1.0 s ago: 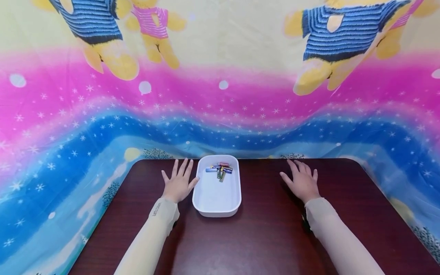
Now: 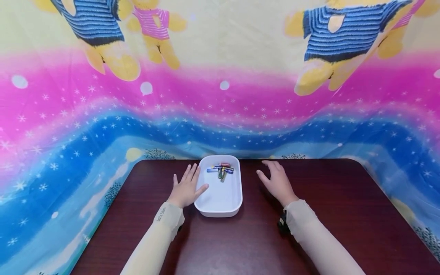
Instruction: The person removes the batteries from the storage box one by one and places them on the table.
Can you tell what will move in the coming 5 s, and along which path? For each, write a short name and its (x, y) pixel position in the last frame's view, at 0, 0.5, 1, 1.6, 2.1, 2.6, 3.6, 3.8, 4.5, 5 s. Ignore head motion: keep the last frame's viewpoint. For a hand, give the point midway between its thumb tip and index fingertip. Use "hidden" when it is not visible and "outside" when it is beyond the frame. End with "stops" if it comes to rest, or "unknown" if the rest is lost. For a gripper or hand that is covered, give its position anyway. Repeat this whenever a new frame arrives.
right hand: (262, 166) (248, 166) (235, 169) (225, 170) (222, 169) (222, 172) (226, 176) stops

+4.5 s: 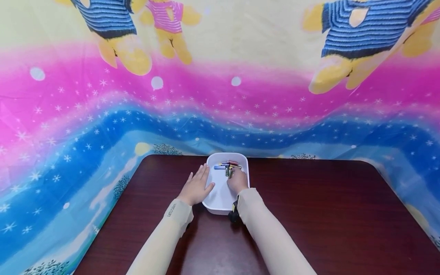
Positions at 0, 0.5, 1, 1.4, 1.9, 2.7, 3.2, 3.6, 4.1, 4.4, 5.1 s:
olive-gold battery: (230, 173) (231, 174) (231, 175) (230, 175) (229, 174) (225, 171) (227, 168) (230, 167) (234, 167) (237, 168) (249, 171)
right hand: (233, 176) (233, 175) (232, 177) (230, 181) (229, 177) (227, 172) (228, 168) (231, 168) (236, 168) (239, 169) (251, 171)

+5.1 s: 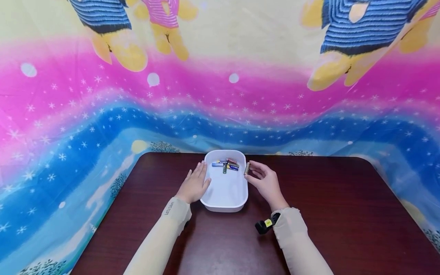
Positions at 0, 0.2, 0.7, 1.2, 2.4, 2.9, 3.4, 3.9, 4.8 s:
olive-gold battery: (247, 169) (249, 170) (253, 174) (252, 177) (250, 182) (249, 183) (249, 183) (249, 183) hidden
right hand: (249, 169) (252, 170) (256, 174) (255, 177) (252, 182) stops

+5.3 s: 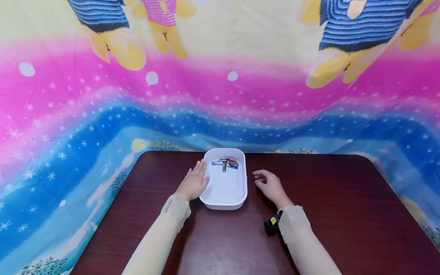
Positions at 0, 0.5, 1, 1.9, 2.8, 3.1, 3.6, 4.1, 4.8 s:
right hand: (257, 177) (258, 174) (257, 172) (250, 166) (231, 159) (227, 158) (224, 157) (222, 162) (222, 164)

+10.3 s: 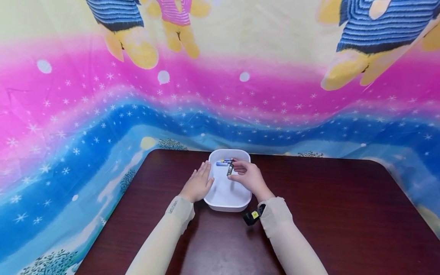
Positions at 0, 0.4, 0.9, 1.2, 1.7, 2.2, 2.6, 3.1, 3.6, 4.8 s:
black and green battery: (230, 170) (233, 170) (239, 170) (242, 170) (247, 171) (252, 172) (256, 174) (258, 177) (259, 179) (259, 182)
right hand: (232, 171) (236, 171) (242, 171) (245, 171) (250, 172) (256, 172) (259, 174) (261, 178) (262, 179) (262, 182)

